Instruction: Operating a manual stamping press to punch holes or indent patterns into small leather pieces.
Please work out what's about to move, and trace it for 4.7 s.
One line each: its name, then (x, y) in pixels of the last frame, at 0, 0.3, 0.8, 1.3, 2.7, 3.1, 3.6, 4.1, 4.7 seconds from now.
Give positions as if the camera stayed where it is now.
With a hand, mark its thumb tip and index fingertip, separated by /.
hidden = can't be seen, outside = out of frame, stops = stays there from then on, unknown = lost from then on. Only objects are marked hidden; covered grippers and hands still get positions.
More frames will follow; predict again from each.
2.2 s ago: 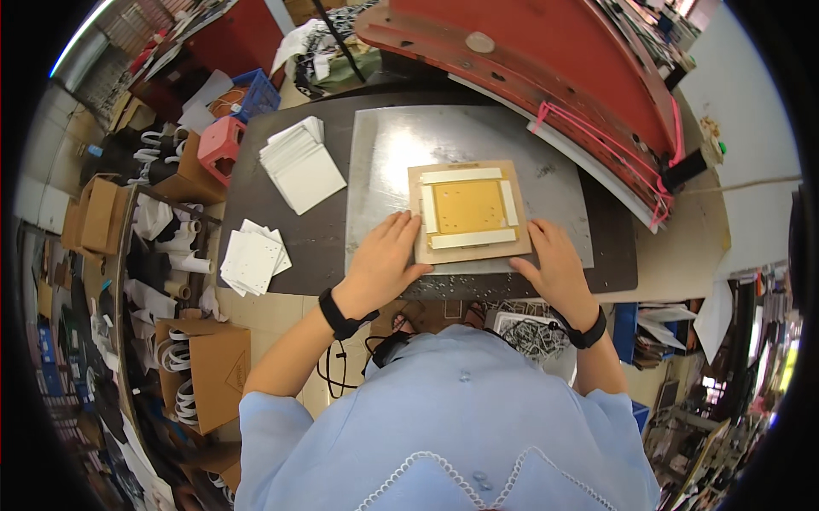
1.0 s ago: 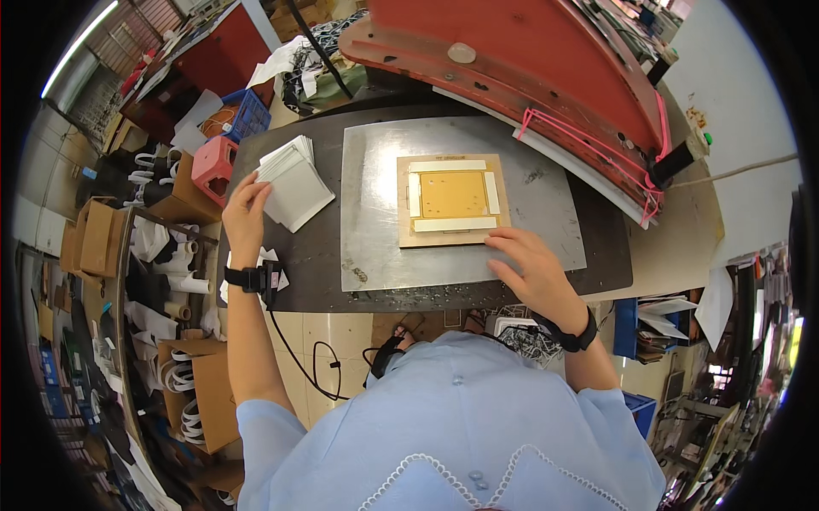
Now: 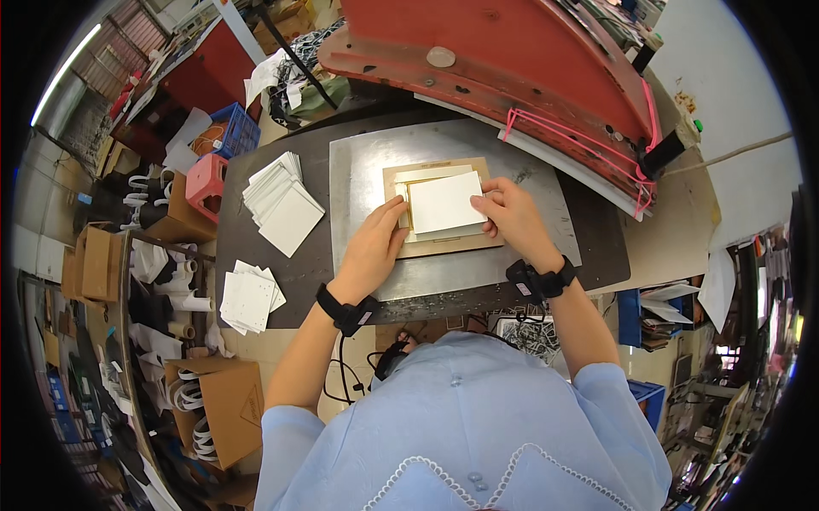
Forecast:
red swing-arm press head: (518, 66) (518, 66) (518, 66) (518, 66) (522, 65) (521, 64) (495, 114) (466, 164) (458, 174)
left hand: (406, 232)/(406, 204) (405, 232)/(406, 202) (411, 226)/(412, 200) (413, 228)/(411, 199) (380, 282)/(384, 267) (454, 322)/(462, 306) (536, 338)/(529, 214) (269, 273)/(308, 241) (246, 278)/(297, 275)
right hand: (474, 198)/(479, 194) (471, 196)/(475, 192) (470, 197)/(474, 194) (472, 224)/(474, 201) (649, 142)/(660, 132) (634, 188)/(655, 165) (710, 171)/(706, 154) (653, 167)/(632, 158) (631, 175)/(615, 175)

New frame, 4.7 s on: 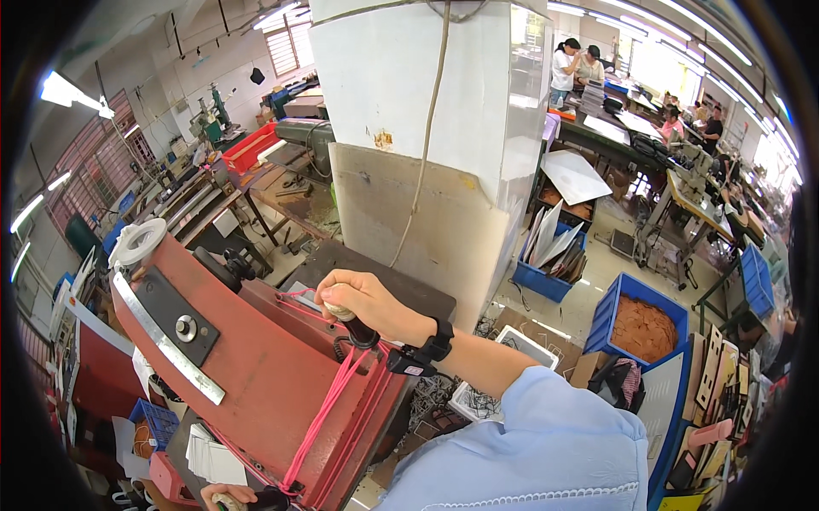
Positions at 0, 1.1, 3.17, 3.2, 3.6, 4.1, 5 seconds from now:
red swing-arm press head: (262, 381) (260, 264) (260, 256) stops
white leather rectangle: (288, 391) (288, 391) (263, 474) (265, 480) outside outside outside
white leather rectangle: (223, 466) (223, 466) (223, 466) (223, 466) (223, 466) (225, 470) (294, 388)
left hand: (204, 502)/(227, 490) (303, 432)/(284, 419) (247, 489)/(245, 479) (251, 493)/(249, 484) (240, 508)/(225, 508) (215, 486)/(211, 492) (286, 432)/(277, 423)
right hand: (325, 292)/(320, 301) (348, 236)/(348, 217) (478, 332)/(475, 322) (480, 330)/(476, 317) (343, 417)/(333, 410) (361, 422)/(359, 420) (306, 366)/(314, 366)

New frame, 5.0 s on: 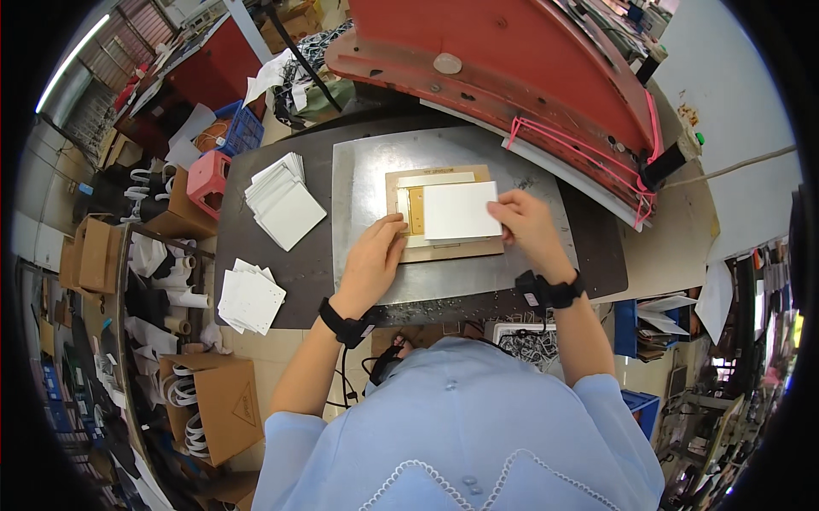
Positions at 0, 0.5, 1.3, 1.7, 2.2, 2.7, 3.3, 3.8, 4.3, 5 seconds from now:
red swing-arm press head: (525, 74) (525, 74) (525, 74) (525, 74) (516, 72) (500, 134) (458, 167) (452, 169) (431, 159) (546, 82)
white leather rectangle: (461, 211) (444, 207) stops
left hand: (403, 241)/(403, 225) (412, 231)/(414, 208) (418, 231)/(413, 198) (357, 217)/(354, 192) (428, 285)/(439, 279) (520, 377)/(496, 227) (263, 304)/(303, 256) (270, 302)/(313, 281) outside/(571, 355) outside/(675, 474)
right hand: (493, 204)/(494, 209) (472, 201)/(475, 207) (467, 229)/(468, 204) (673, 152)/(695, 148) (639, 176)/(676, 160) (705, 196)/(706, 178) (665, 187)/(645, 180) (655, 192)/(636, 189) (721, 173)/(706, 154) (710, 161)/(686, 140)

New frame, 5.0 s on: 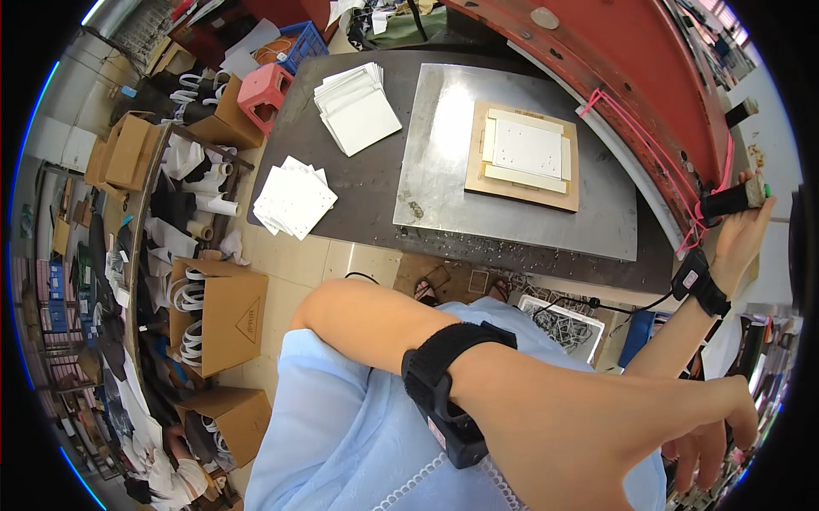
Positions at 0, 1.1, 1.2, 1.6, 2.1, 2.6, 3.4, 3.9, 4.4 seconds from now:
red swing-arm press head: (640, 70) (626, 54) stops
white leather rectangle: (527, 148) (506, 158) (508, 175) (501, 230) (310, 192) (294, 194) stops
white leather rectangle: (365, 123) (365, 123) (365, 123) (365, 123) (365, 123) (368, 121) (355, 108) (523, 196) (543, 184)
thin white leather trim: hidden hidden hidden (537, 254) (611, 311) hidden hidden hidden hidden
left hand: outside/(740, 442) (477, 163)/(458, 121) (481, 181)/(469, 135) (464, 207)/(476, 188) (290, 182)/(283, 164) (346, 126)/(326, 120) (313, 101)/(310, 107) (477, 183)/(482, 184) (413, 138)/(416, 144)
right hand: (770, 199)/(754, 171) (543, 180)/(537, 167) (552, 193)/(540, 179) (569, 237)/(560, 230) (620, 315)/(626, 304) (551, 268)/(551, 251) (560, 262)/(556, 254) (542, 205)/(533, 202) (572, 199)/(565, 201)

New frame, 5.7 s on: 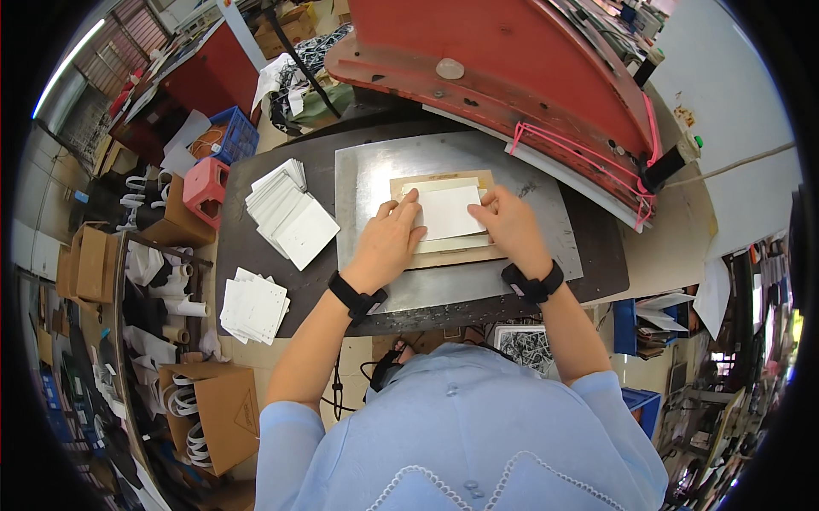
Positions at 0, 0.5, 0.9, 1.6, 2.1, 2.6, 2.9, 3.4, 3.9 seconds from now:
red swing-arm press head: (525, 79) (525, 79) (525, 79) (528, 72) (512, 136) (478, 170) (464, 175) (464, 180) (502, 158)
white leather rectangle: (450, 212) (456, 210) (456, 214) (446, 258) (446, 258) hidden hidden hidden hidden
left hand: (421, 232)/(419, 206) (421, 237)/(420, 204) (418, 233)/(419, 200) (406, 292)/(418, 287) (510, 336)/(528, 282) (273, 299)/(368, 279) (253, 299)/(299, 258) (251, 304)/(309, 304) (533, 378)/(527, 246)
right hand: (475, 207)/(482, 210) (476, 218)/(474, 211) (479, 221)/(477, 200) (656, 152)/(670, 144) (686, 212)/(697, 189) (689, 176)/(664, 153) (662, 198)/(640, 191) (649, 206)/(629, 211) (706, 158)/(692, 147)

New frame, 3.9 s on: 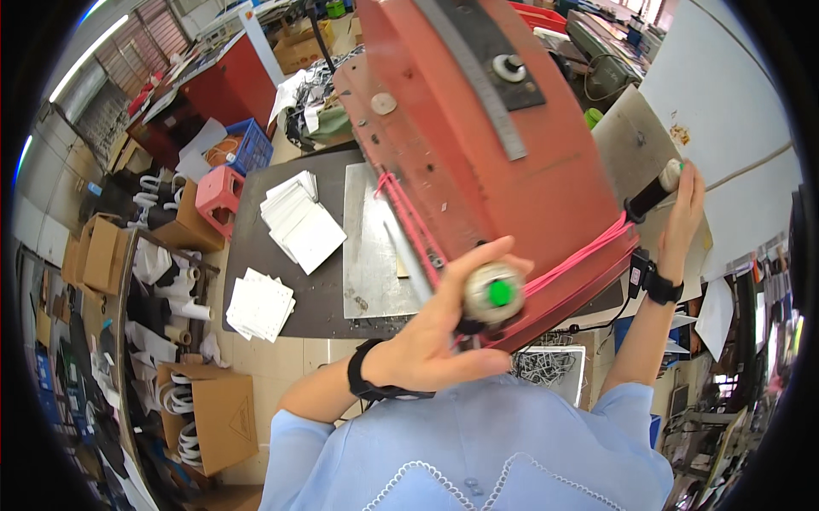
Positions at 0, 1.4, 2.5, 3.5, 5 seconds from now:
red swing-arm press head: (493, 172) (524, 106) stops
white leather rectangle: hidden (427, 244) (369, 254) (269, 295) (269, 295)
white leather rectangle: (314, 239) (314, 239) (314, 239) (312, 225) (450, 227)
left hand: (509, 361)/(507, 244) (421, 249)/(401, 206) (345, 271)/(341, 238) (306, 255)/(308, 235) (423, 248)/(424, 224)
right hand: (693, 171)/(680, 162) (461, 250)/(470, 248) (469, 361)/(476, 351) (500, 337)/(501, 323) (479, 231)/(479, 226)

